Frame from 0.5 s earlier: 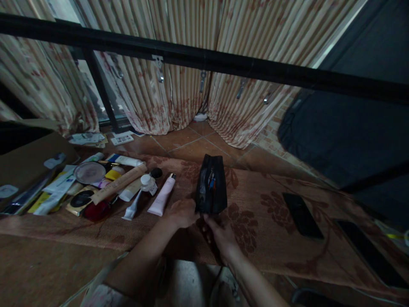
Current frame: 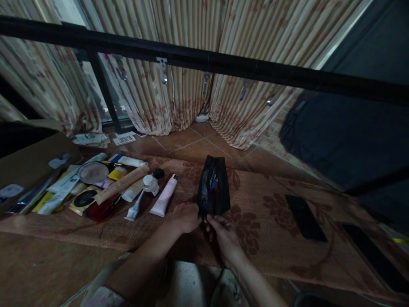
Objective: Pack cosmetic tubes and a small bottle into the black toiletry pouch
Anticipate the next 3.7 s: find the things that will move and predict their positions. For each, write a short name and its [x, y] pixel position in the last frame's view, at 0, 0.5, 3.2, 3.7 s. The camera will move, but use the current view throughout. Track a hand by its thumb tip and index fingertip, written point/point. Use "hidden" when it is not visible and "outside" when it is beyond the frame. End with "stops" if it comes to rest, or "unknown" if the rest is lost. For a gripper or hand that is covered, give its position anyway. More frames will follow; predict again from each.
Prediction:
left hand: [200, 217]/[199, 221] [198, 217]/[199, 218] [206, 223]/[206, 207] [207, 222]/[206, 208]

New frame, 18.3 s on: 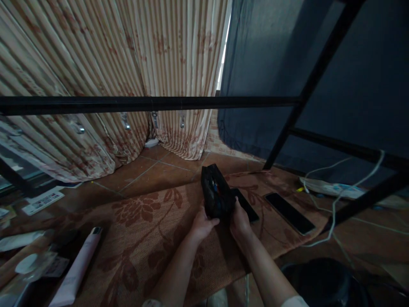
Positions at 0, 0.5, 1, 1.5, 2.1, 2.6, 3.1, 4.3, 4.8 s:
left hand: [220, 221]/[210, 197] [223, 221]/[212, 200] [217, 245]/[206, 224] [198, 258]/[193, 235] [196, 270]/[193, 237] [194, 271]/[195, 240] [198, 264]/[196, 243] [198, 265]/[200, 248] [170, 227]/[172, 220]
right hand: [235, 197]/[226, 199] [238, 195]/[226, 196] [242, 209]/[253, 201] [233, 209]/[248, 201] [234, 207]/[249, 197] [233, 208]/[249, 198] [248, 209]/[253, 206] [284, 203]/[282, 212] [203, 208]/[207, 230]

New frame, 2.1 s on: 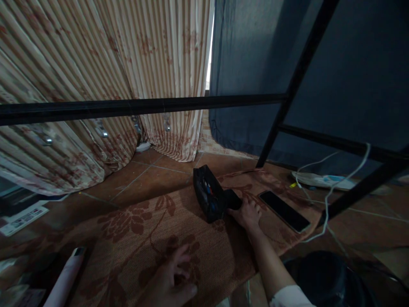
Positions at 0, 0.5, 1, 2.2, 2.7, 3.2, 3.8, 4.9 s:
pale pink cosmetic tube: [65, 281] [65, 281] [65, 281] [65, 281] [65, 281] [65, 281] outside [105, 267]
left hand: [190, 285]/[187, 247] [189, 287]/[189, 251] [192, 279]/[191, 253] [192, 281]/[194, 260] [159, 242]/[162, 232] [127, 239]/[151, 235] [79, 258]/[89, 248] [85, 293]/[95, 267]
right hand: [229, 209]/[244, 197] [228, 211]/[244, 198] [243, 210]/[247, 206] [278, 204]/[276, 212] [193, 218]/[199, 242] [109, 244]/[117, 271] [69, 280]/[73, 287] [84, 297]/[81, 283]

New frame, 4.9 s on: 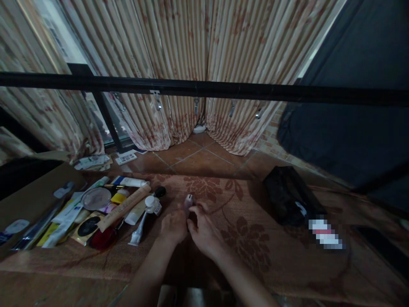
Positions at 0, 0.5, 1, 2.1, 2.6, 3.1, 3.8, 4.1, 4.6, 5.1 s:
pale pink cosmetic tube: [187, 209] [196, 210] [205, 215] [214, 219] [216, 218] [222, 223] [217, 217] [215, 214] [219, 216] [213, 217]
left hand: [184, 219]/[186, 206] [193, 222]/[195, 219] [209, 227]/[209, 217] [215, 230]/[218, 224] [209, 225]/[211, 215] [232, 234]/[228, 228] [225, 214]/[221, 221] [222, 215]/[220, 216] [213, 211]/[213, 201] [209, 201]/[209, 198]
right hand: [191, 221]/[187, 211] [200, 212]/[198, 202] [217, 192]/[215, 194] [215, 197]/[215, 204] [217, 192]/[216, 199] [226, 188]/[225, 196] [223, 192]/[220, 196] [218, 196]/[218, 197] [213, 198]/[213, 198] [207, 208]/[205, 203]

